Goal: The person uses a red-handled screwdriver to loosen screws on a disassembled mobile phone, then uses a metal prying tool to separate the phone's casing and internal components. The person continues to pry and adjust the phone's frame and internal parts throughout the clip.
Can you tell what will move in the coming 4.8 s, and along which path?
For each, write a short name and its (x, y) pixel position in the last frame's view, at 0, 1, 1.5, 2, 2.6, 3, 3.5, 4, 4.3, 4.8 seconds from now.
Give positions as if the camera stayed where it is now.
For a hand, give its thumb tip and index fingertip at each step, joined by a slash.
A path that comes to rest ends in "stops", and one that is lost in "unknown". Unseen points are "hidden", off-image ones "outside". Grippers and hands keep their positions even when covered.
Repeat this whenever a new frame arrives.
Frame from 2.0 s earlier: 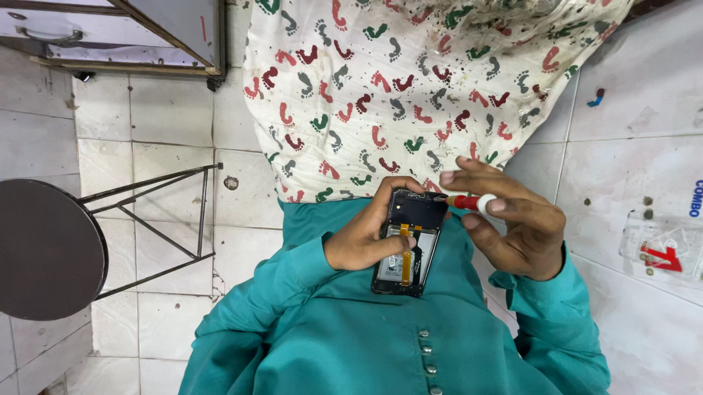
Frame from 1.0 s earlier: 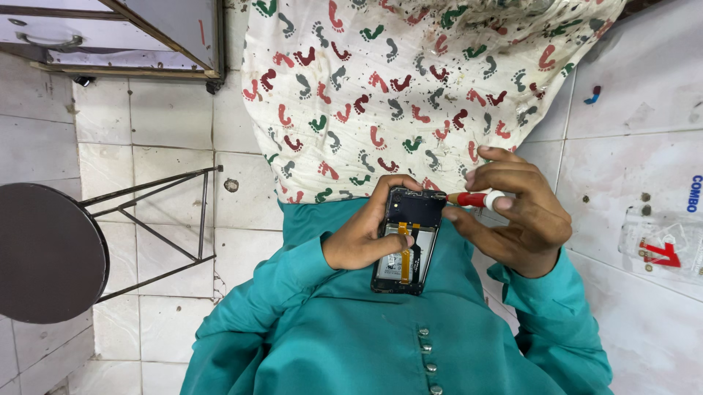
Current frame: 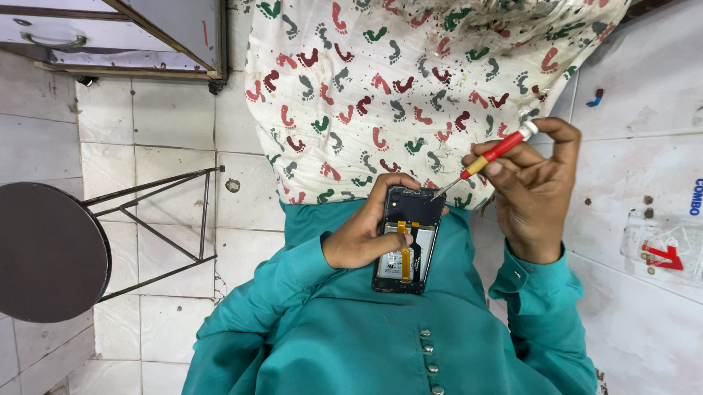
red-handled screwdriver: (488, 157) (470, 192) (487, 191) (478, 186) (473, 200) (469, 212) (475, 206) (472, 197) (476, 201) (472, 191)
black phone cover plate: (414, 205) (401, 190) (404, 197) (405, 197) (410, 203) stops
left hand: (404, 239)/(419, 187) (413, 213)/(410, 205) (419, 227)/(414, 180) (418, 226)/(401, 158) (417, 232)/(408, 182) stops
right hand: (493, 162)/(534, 131) (472, 198)/(521, 178) (482, 193)/(545, 187) (468, 194)/(530, 191) (453, 212)/(514, 213) (463, 210)/(490, 211) (461, 208)/(507, 202) (455, 208)/(495, 198) (457, 208)/(500, 202) (463, 210)/(517, 196)

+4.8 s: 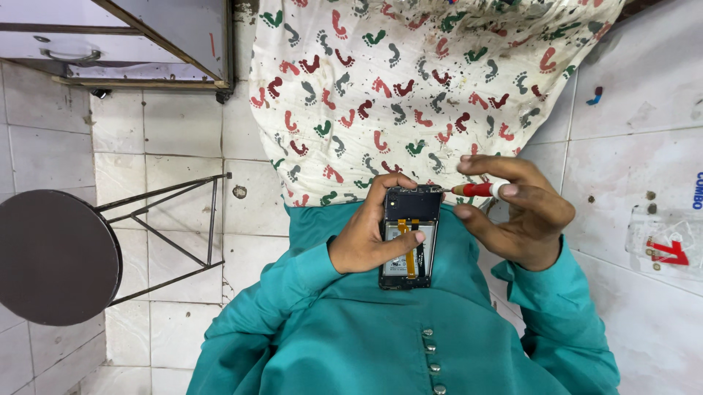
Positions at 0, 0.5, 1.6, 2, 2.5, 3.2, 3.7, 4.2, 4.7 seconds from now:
red-handled screwdriver: (470, 190) (469, 196) (472, 212) (466, 210) (466, 219) (464, 214) (460, 217) (457, 231) (454, 217)
black phone cover plate: (413, 204) (411, 198) (403, 195) stops
left hand: (420, 236)/(410, 184) (422, 233)/(409, 173) (416, 220)/(413, 172) (412, 214)/(407, 165) (412, 218)/(410, 167) (411, 218)/(392, 166) (411, 218)/(393, 175) stops
right hand: (461, 209)/(513, 193) (471, 212)/(496, 200) (467, 220)/(526, 209) (456, 215)/(507, 207) (445, 218)/(496, 228) (448, 227)/(506, 221) (454, 228)/(497, 220) (452, 233)/(484, 234) (443, 223)/(480, 216)

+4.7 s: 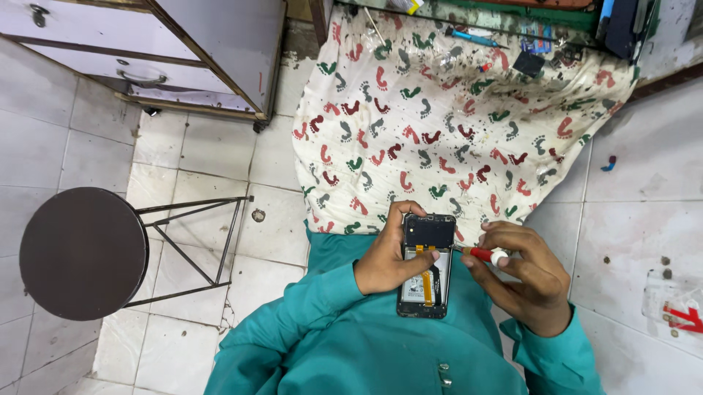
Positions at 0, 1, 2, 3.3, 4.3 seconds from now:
red-handled screwdriver: (479, 253) (482, 259) (483, 224) (505, 243) (483, 258)
left hand: (435, 255)/(424, 215) (434, 256)/(426, 216) (438, 263)/(448, 220) (435, 265)/(440, 202) (434, 262)/(438, 200)
right hand: (467, 259)/(505, 253) (478, 268)/(506, 264) (483, 219)/(517, 196) (497, 242)/(556, 245) (475, 265)/(501, 258)

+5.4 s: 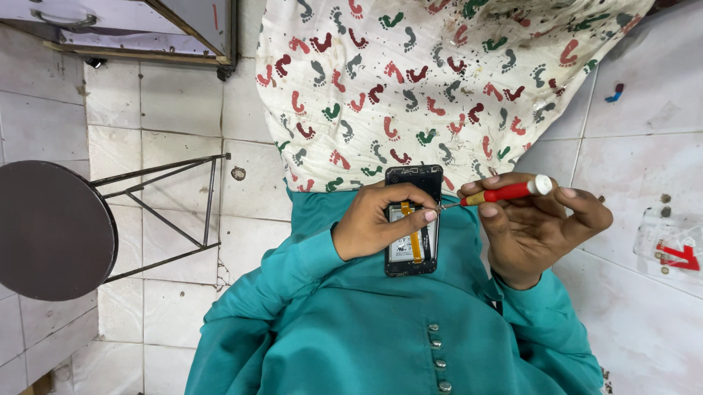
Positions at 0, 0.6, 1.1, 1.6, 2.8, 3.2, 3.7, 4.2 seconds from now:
red-handled screwdriver: (492, 195) (486, 191) (469, 197) (456, 219) (450, 219) (455, 213) (456, 214) (452, 231)
left hand: (432, 217)/(433, 212) (429, 212)/(437, 201) (419, 213)/(410, 143) (413, 217)/(415, 154) (400, 210)/(421, 159) (400, 211)/(422, 161) (402, 219)/(426, 163) (411, 213)/(426, 163)
right hand: (488, 202)/(558, 197) (478, 199)/(541, 184) (456, 199)/(520, 198) (433, 221)/(484, 225) (442, 235)/(478, 229) (433, 218)/(488, 218) (440, 229)/(501, 227) (436, 235)/(480, 237)

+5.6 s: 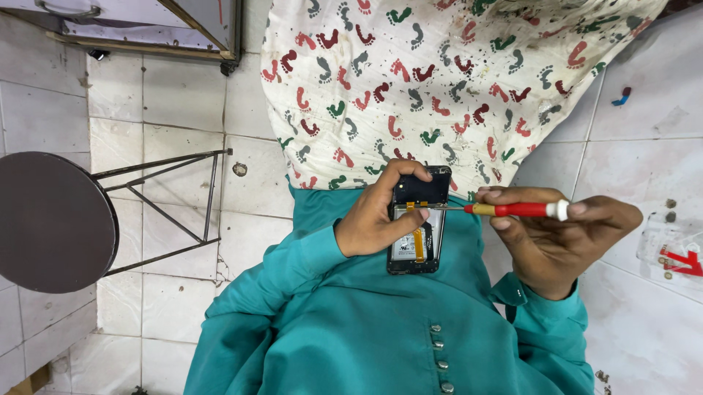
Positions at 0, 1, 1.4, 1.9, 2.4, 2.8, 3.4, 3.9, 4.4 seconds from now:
red-handled screwdriver: (506, 210) (459, 206) (430, 230) (440, 230) (445, 214) (442, 220) (438, 217) (444, 225) (447, 215)
left hand: (422, 215)/(423, 175) (417, 224)/(421, 166) (425, 228)/(423, 166) (423, 231)/(423, 167) (430, 229)/(425, 167) (423, 226)/(424, 168) (424, 227)/(425, 166) stops
right hand: (498, 213)/(565, 212) (446, 212)/(509, 214) (410, 246)/(459, 248) (426, 241)/(459, 240) (431, 221)/(475, 215) (437, 231)/(469, 220) (439, 227)/(465, 218) (431, 230)/(466, 227) (426, 223)/(487, 214)

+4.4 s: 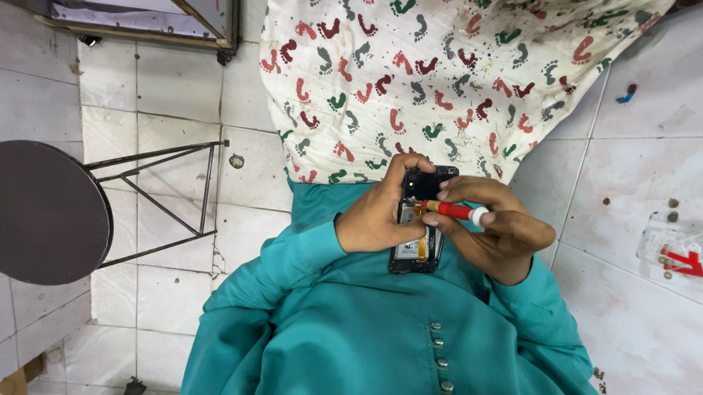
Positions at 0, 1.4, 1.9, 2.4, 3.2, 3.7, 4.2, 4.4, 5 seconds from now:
disassembled mobile phone: (422, 219) (421, 215) (421, 214) (406, 193) (398, 193) (409, 198) (406, 199) (411, 198) (405, 188)
red-handled screwdriver: (449, 210) (543, 140) (439, 136) stops
black phone cover plate: (426, 184) (427, 181) (426, 179) (401, 161) (392, 178) (411, 190) (405, 185) (392, 229) (371, 220)
left hand: (424, 226)/(428, 164) (421, 218)/(428, 161) (421, 208)/(423, 160) (402, 187)/(391, 147) (398, 201)/(367, 190) (414, 208)/(388, 194) (405, 205)/(391, 176) (410, 207)/(397, 175) (404, 187)/(392, 147)
right hand: (427, 218)/(491, 210) (538, 130)/(594, 124) (443, 122)/(453, 86) (460, 147)/(462, 137) (404, 241)/(422, 182) (427, 219)/(441, 195) (434, 203)/(443, 190) (424, 203)/(430, 197) (391, 235)/(414, 201)

